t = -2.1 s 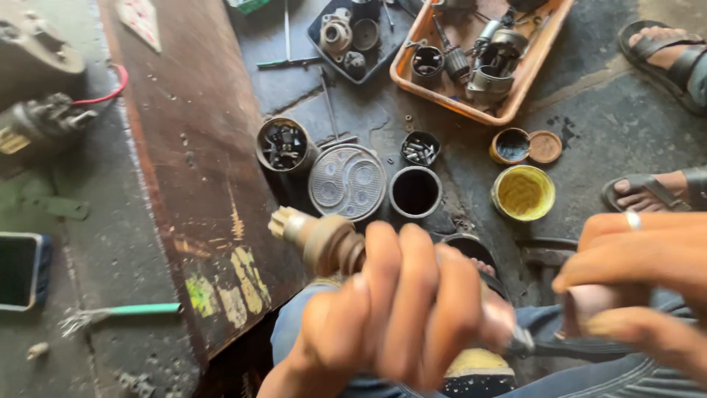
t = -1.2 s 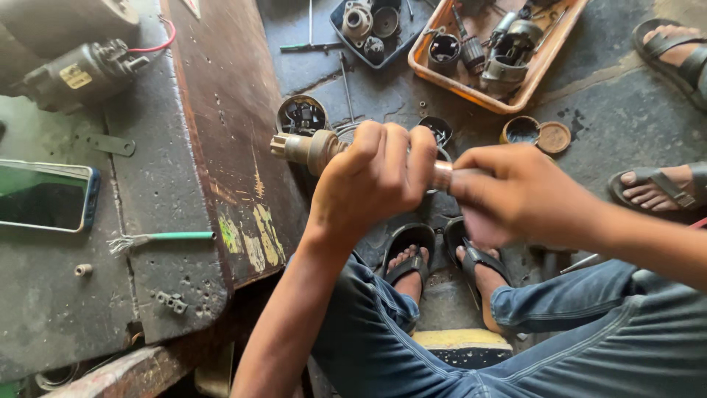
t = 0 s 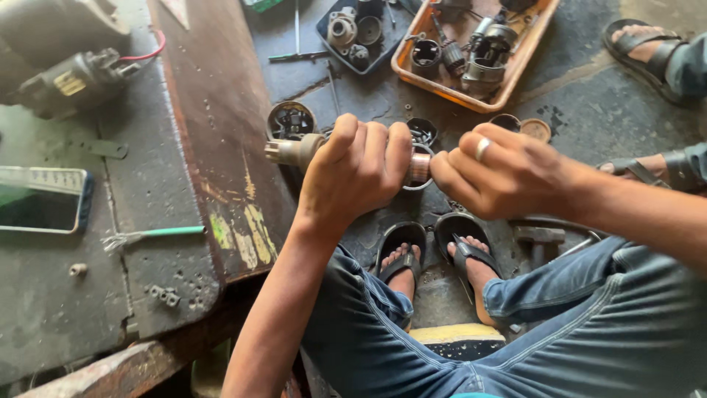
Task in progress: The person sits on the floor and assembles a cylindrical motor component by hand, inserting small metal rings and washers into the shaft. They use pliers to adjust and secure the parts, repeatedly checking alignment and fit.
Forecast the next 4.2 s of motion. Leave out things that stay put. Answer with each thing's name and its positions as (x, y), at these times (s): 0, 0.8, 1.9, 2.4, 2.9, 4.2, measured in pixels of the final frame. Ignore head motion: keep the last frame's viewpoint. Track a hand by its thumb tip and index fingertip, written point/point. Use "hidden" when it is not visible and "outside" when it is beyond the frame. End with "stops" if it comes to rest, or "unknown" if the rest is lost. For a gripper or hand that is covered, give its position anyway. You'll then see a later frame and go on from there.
motor armature with pinion gear: (351, 159) (346, 156) (369, 165) (347, 161) (352, 156) (347, 161)
reddish sandpaper strip: (461, 214) (460, 221) (505, 247) (520, 198) (478, 224) (454, 206)
left hand: (394, 137)/(387, 135) (387, 134)/(380, 129) (415, 149)/(412, 138) (379, 138)/(379, 127) (400, 138)/(395, 128) (395, 146)/(392, 139)
right hand: (444, 168)/(441, 160) (433, 184)/(445, 194) (475, 205)/(478, 223) (497, 203)/(504, 186) (451, 187)/(449, 201) (441, 193)/(446, 185)

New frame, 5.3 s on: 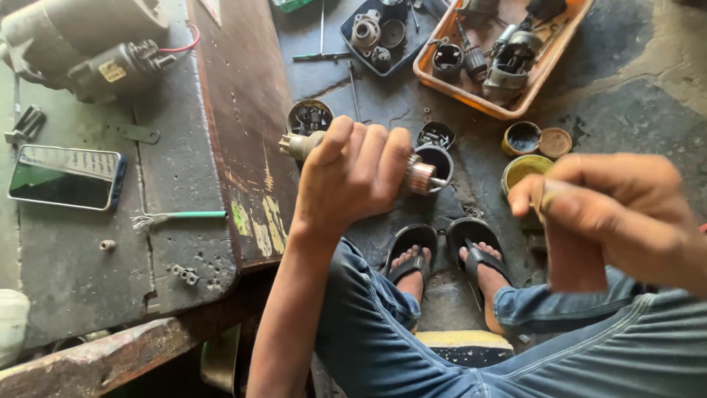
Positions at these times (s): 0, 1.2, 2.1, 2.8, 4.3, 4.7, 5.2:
motor armature with pinion gear: (359, 161) (355, 163) (374, 162) (370, 146) (399, 174) (382, 166) (384, 164)
reddish sandpaper strip: (574, 254) (479, 251) (474, 236) (467, 222) (475, 206) (482, 240) hidden
left hand: (396, 145)/(392, 142) (417, 159)/(399, 149) (421, 154)/(418, 146) (418, 136)/(413, 133) (430, 182)/(432, 163) (425, 159)/(417, 155) (429, 159)/(417, 165)
right hand: (565, 197)/(536, 208) (489, 220)/(478, 226) (463, 208)/(454, 214) (466, 184)/(459, 192) (474, 221)/(492, 203) (461, 204)/(471, 221) (476, 193)/(482, 183)

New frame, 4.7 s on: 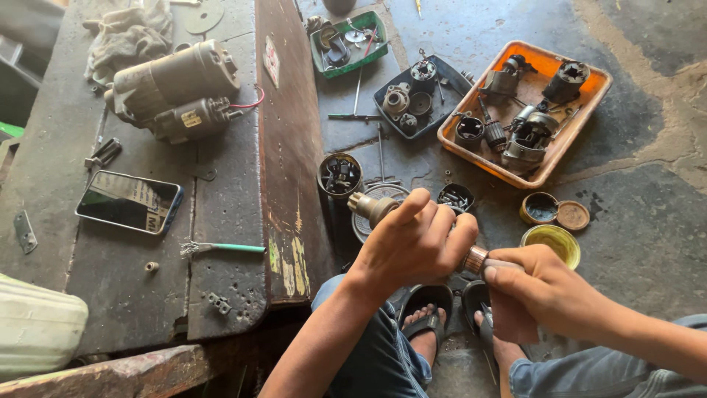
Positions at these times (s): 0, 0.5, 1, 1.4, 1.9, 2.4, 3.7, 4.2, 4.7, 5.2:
motor armature with pinion gear: (418, 230) (419, 228) (415, 219) (418, 214) (409, 210) (414, 210) (399, 219) (405, 221) (407, 217) (412, 223)
reddish sandpaper strip: (511, 313) hidden hidden hidden (492, 238) hidden (497, 295) (503, 297) (501, 276) (506, 306)
left hand: (460, 228)/(452, 223) (462, 228)/(450, 232) (470, 223)/(447, 220) (469, 210)/(449, 219) (450, 199)/(442, 204) (455, 197)/(444, 210) (448, 214)/(441, 208) (451, 220)/(449, 214) (466, 224)/(450, 208) (454, 217)/(451, 210)
right hand: (490, 273)/(500, 291) (504, 263)/(510, 254) (489, 217)/(494, 215) (503, 244)/(505, 234) (491, 251)/(500, 243) (509, 226)/(513, 223) (474, 271)/(487, 285) (485, 280)/(497, 289) (478, 277)/(490, 278) (485, 273)/(494, 292)

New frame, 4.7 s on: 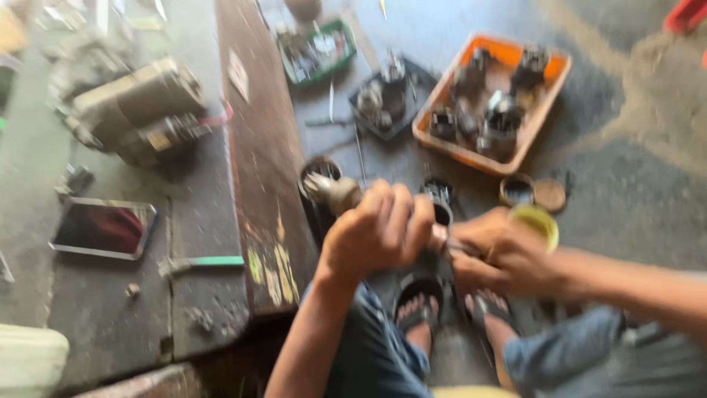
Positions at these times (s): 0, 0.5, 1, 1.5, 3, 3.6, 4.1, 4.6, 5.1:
motor armature with pinion gear: (376, 211) (380, 217) (397, 223) (393, 231) hidden hidden (407, 251) (417, 285) (415, 288)
reddish sandpaper strip: (466, 256) (474, 283) (530, 302) (531, 278) (487, 250) stops
grey metal pipe: (441, 213) (441, 213) (441, 213) (441, 213) (441, 213) (473, 207) (503, 198) stops
round patterned lid: (369, 194) (369, 194) (369, 194) (369, 194) (369, 194) (369, 194) (369, 194) (369, 212) (380, 217)
left hand: (430, 212)/(414, 199) (419, 207)/(415, 200) (442, 213)/(426, 209) (436, 219)/(428, 213) (435, 252)/(443, 239) (419, 274)/(419, 253) (414, 249)/(411, 236) (419, 269)/(419, 266) (428, 270)/(422, 269)
right hand: (449, 261)/(461, 261) (456, 257)/(466, 274) (516, 309)/(504, 286) (529, 295)/(538, 283) (456, 205)/(460, 202) (465, 238)/(439, 217) (435, 204)/(434, 195) (381, 209)/(385, 186) (402, 226)/(424, 210)

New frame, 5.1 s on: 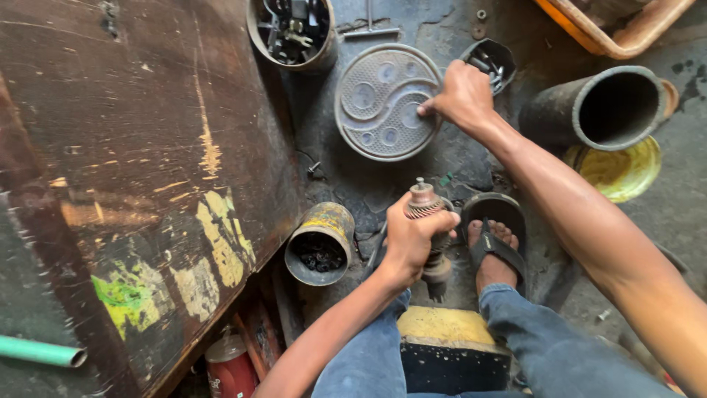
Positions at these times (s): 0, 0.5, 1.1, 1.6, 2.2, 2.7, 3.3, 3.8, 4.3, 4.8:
motor armature with pinion gear: (429, 238) (423, 236) (422, 237) (423, 237) (427, 238) (417, 236) (415, 240) (399, 214) (409, 195) (424, 193)
round patterned lid: (389, 102) (396, 105) (401, 103) (394, 103) (371, 70) (388, 58) (404, 47) (404, 47) (404, 47) hidden
round compartment box of bushings: hidden hidden hidden (445, 99) (445, 99) (445, 99) (402, 106) stops
left hand: (454, 217)/(443, 210) (447, 215)/(436, 208) (444, 217)/(436, 210) (438, 217)/(434, 211) (440, 212)/(438, 211) (428, 202)/(419, 200) (430, 213)/(395, 205) (418, 206)/(398, 183) (433, 204)/(414, 172) (445, 201)/(432, 171)
right hand: (416, 113)/(453, 91) (423, 118)/(462, 109) (434, 114)/(458, 107) (414, 93)/(410, 108) (408, 12)/(400, 19) (478, 36)/(482, 30) (452, 156)/(436, 151) (482, 110)/(479, 102) (422, 142)/(426, 142) (426, 140)/(427, 134)

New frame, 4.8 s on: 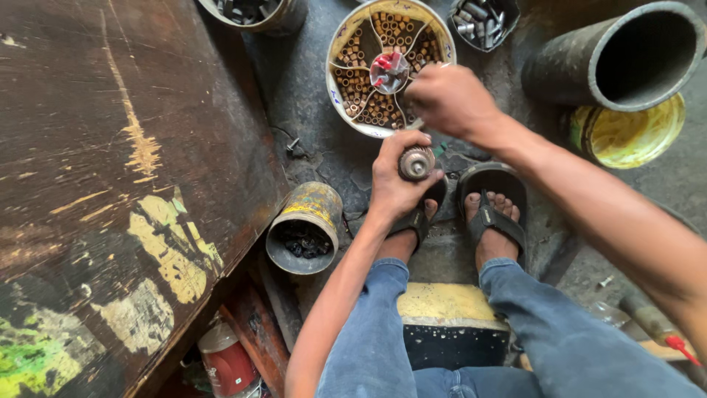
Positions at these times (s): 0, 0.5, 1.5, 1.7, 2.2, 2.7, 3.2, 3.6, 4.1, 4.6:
motor armature with pinion gear: (415, 166) (419, 160) (419, 158) (418, 158) (415, 158) (417, 157) (418, 163) (425, 190) (424, 178) (419, 156)
small metal bushing: hidden (427, 163) (423, 162) (424, 162) (420, 162) (421, 161) (428, 111) hidden hidden hidden
left hand: (439, 173)/(424, 141) (439, 166)/(428, 136) (440, 165)/(426, 135) (441, 169)/(426, 135) (437, 165)/(423, 134) (439, 165)/(423, 134) (436, 170)/(422, 140) (433, 187)/(430, 165) (434, 179)/(429, 155) (437, 166)/(423, 136)
right hand: (417, 104)/(417, 97) (441, 170)/(429, 150) (432, 176)/(419, 154) (437, 175)/(419, 153) (432, 172)/(421, 153) (432, 171)/(424, 153) (431, 121)/(431, 107) (403, 116)/(388, 109) (401, 109)/(399, 96) (439, 175)/(429, 154)

